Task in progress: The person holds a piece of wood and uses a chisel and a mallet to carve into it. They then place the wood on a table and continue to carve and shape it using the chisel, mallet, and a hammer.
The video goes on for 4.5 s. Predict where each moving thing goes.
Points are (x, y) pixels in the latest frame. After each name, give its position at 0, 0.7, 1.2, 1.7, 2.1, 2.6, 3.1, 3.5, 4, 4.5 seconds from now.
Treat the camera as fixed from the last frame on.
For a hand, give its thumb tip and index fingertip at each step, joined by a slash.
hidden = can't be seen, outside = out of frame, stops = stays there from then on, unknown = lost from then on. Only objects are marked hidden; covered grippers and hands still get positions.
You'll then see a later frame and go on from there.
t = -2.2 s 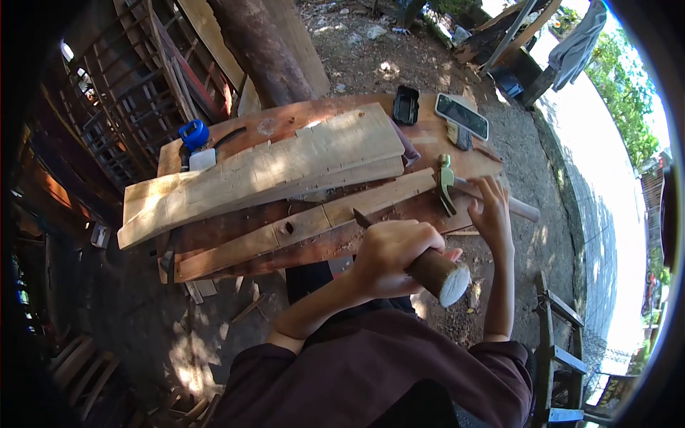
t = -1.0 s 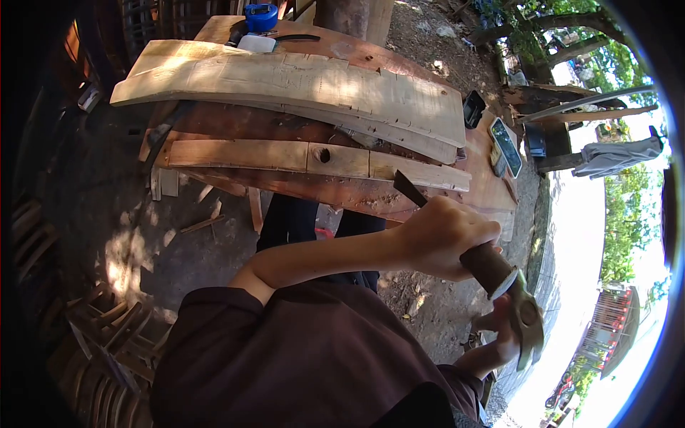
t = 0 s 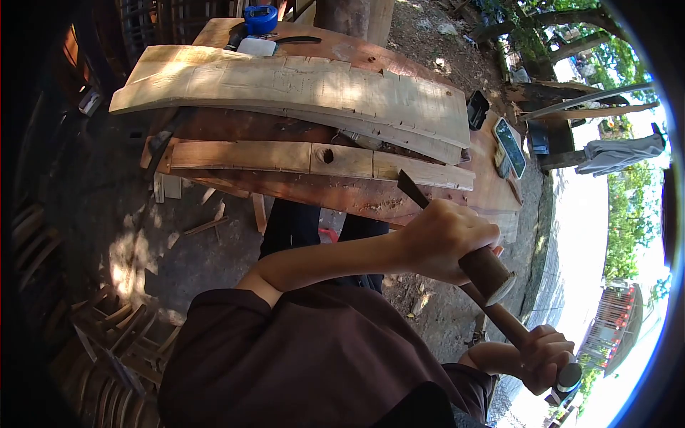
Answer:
wooden-handled chisel: (460, 240) (456, 237) (381, 335) (262, 293) (344, 294) (462, 317) (477, 286) (466, 298) (463, 292) (462, 287)
claw hammer: (530, 345) (517, 328) (508, 259) (498, 229) (500, 223) stops
narrow wood piece with a hole: (325, 159) (325, 159) (325, 159) (325, 159) (325, 159) (325, 159) (323, 154) (325, 155) (328, 168) (330, 176)
left hand: (495, 255)/(480, 247) (489, 256)/(478, 249) (428, 335)/(408, 328) (268, 297)/(261, 291) (373, 305)/(355, 301) (468, 341)/(494, 321) (278, 163)/(271, 128) (281, 170)/(278, 134) (278, 189)/(277, 152) (280, 198)/(275, 165)
right hand: (541, 346)/(532, 353) (502, 323)/(509, 320) (502, 238)/(505, 239) (495, 221)/(502, 205) (500, 228)/(513, 206) (431, 278)/(423, 261) (453, 272)/(455, 268) (454, 280)/(444, 277) (445, 273)/(441, 269) (440, 269)/(438, 266)

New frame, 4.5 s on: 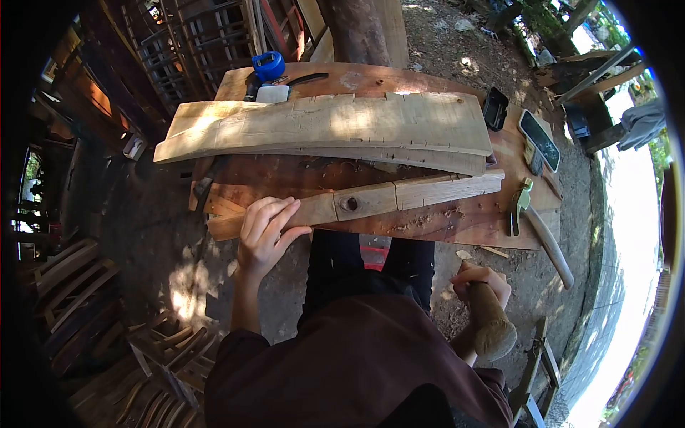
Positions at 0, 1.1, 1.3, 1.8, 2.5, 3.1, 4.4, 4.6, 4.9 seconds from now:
wooden-handled chisel: (483, 302) (484, 301) (481, 299) (482, 228) (410, 194) (439, 158) (410, 146) (413, 146) (410, 140)
claw hammer: (536, 223) (536, 223) (536, 223) (536, 223) (536, 223) (536, 223) (594, 256) (568, 241) (576, 159)
narrow wood piece with a hole: (361, 201) (385, 184) (389, 186) (383, 191) (369, 192) (395, 186) stops
left hand: (307, 229)/(296, 202) (341, 205)/(338, 181) (345, 205)/(343, 186) (351, 204)/(341, 190) (350, 203)/(338, 185) (509, 218)/(484, 164) (475, 148)/(445, 163) (470, 150)/(447, 164) (461, 148)/(451, 139)
right hand: (459, 284)/(458, 281) (465, 286)/(467, 277) (459, 281)/(459, 273) (460, 199)/(445, 208) (364, 184)/(377, 186) (376, 197)/(374, 173) (569, 262)/(578, 239) (540, 237)/(555, 217) (545, 167)/(553, 165)

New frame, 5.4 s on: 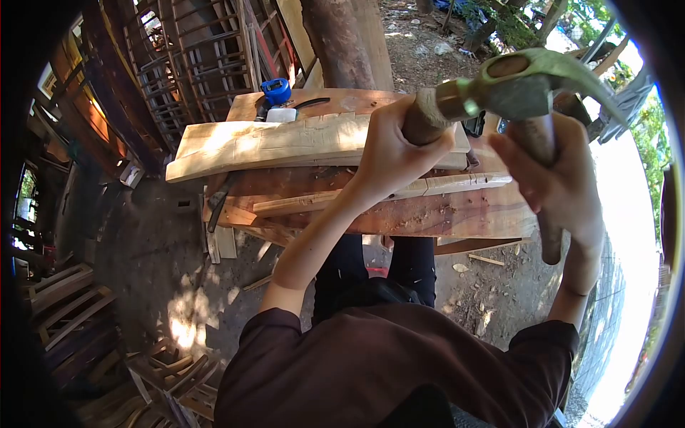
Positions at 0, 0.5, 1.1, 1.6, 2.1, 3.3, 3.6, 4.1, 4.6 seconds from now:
wooden-handled chisel: (417, 128) (421, 132) (416, 136) (364, 194) (382, 207) (402, 281) (443, 279) (486, 266) (484, 257)
claw hammer: (532, 128) (523, 125) (531, 134) (545, 223) (535, 221) (528, 210) stops
narrow wood piece with a hole: (396, 192) (396, 192) (396, 192) (396, 192) (396, 192) (396, 192) (396, 192) (398, 194) (397, 207)
left hand: (451, 138)/(448, 128) (455, 139)/(447, 127) (452, 137)/(443, 134) (405, 185)/(385, 190) (394, 207)/(374, 209) (398, 334)/(403, 284) (470, 307)/(475, 256) (367, 206)/(366, 189) (360, 225)/(370, 200)
right hand: (506, 135)/(517, 143) (487, 132)/(507, 140) (500, 141)/(514, 140) (531, 202)/(539, 201) (525, 219)/(535, 211) (423, 283)/(417, 242) (436, 281)/(431, 258) (458, 268)/(460, 263) (459, 263)/(459, 257)

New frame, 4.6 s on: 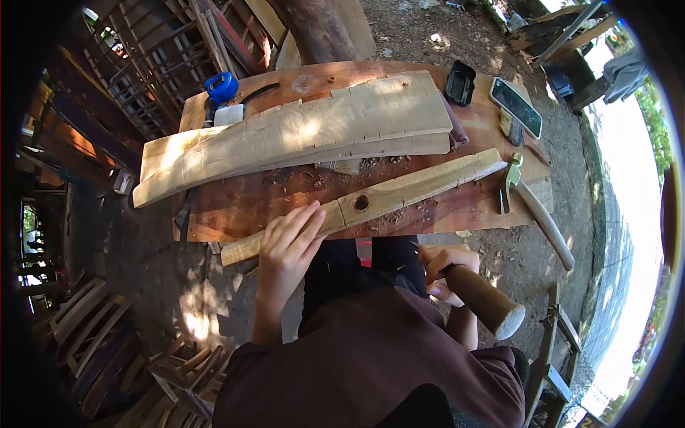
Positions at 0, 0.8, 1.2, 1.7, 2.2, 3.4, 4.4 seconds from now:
wooden-handled chisel: (462, 282) (469, 233) (460, 229) (455, 197) (458, 225) (463, 216) (463, 201)
claw hammer: (529, 201) (529, 201) (529, 201) (529, 201) (529, 201) (537, 223) (616, 268)
right hand: (427, 294)/(433, 278) (453, 236)/(454, 229) (434, 217)/(438, 218) (416, 186)/(428, 194) (421, 210)/(434, 216) (504, 213)/(525, 181) (651, 282)/(633, 220)

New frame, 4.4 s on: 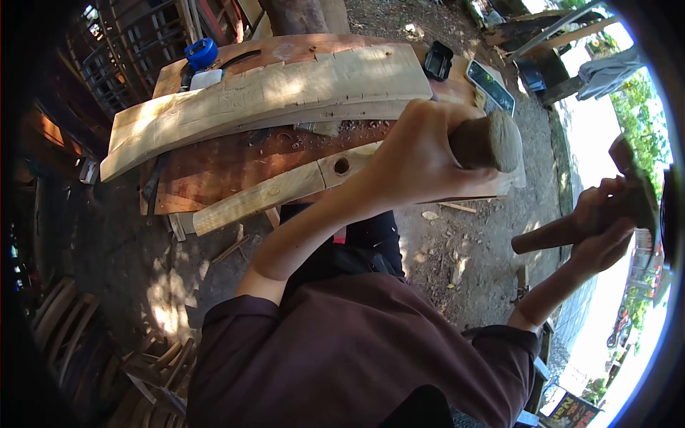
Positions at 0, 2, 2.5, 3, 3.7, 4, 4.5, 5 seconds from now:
wooden-handled chisel: (455, 147) (450, 195) (454, 187) (447, 164) (441, 151) (443, 152) (441, 150) (441, 146)
claw hammer: (599, 219) (569, 281) (580, 295) (579, 276) (596, 255) (571, 236) (568, 234) (561, 236)
left hand: (487, 171)/(478, 152) (487, 226)/(486, 205) (487, 217)/(486, 197) (491, 180)/(485, 163) (485, 164)/(477, 152) (487, 164)/(480, 154) (483, 161)/(473, 153) (482, 157)/(478, 148)
right hand: (636, 226)/(611, 175) (569, 282)/(564, 251) (588, 300)/(573, 258) (594, 305)/(584, 242) (621, 235)/(607, 211) (602, 217)/(574, 203) (595, 224)/(568, 200) (590, 233)/(567, 208)

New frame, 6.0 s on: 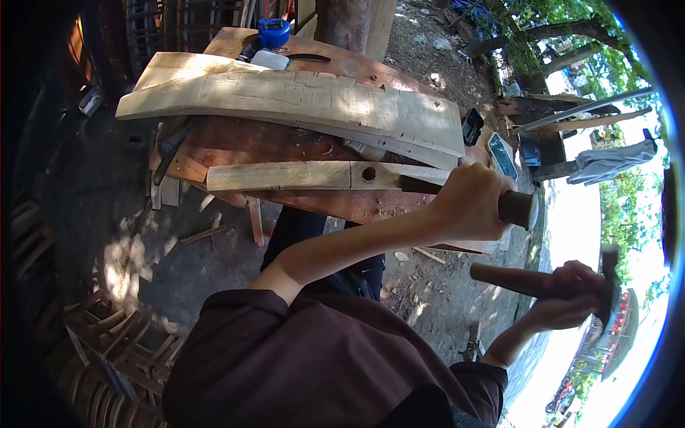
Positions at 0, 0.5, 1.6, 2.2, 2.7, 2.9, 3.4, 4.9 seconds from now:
wooden-handled chisel: (473, 199) (471, 200) (470, 203) (474, 227) (453, 169) (444, 172) (447, 238) (451, 214)
claw hammer: (562, 287) (550, 289) (537, 290) (523, 292) (470, 214) (466, 215) (468, 218) (471, 219)
left hand: (508, 215)/(499, 208) (506, 215)/(499, 209) (496, 221)/(492, 215) (501, 248)/(496, 239) (492, 166)/(480, 175) (475, 165)/(465, 170) (465, 251)/(452, 246) (455, 213)/(448, 218)
right hand: (577, 287)/(573, 259) (574, 285)/(561, 261) (556, 287)/(537, 271) (541, 283)/(524, 270) (496, 184)/(472, 187) (496, 182)/(478, 185) stops

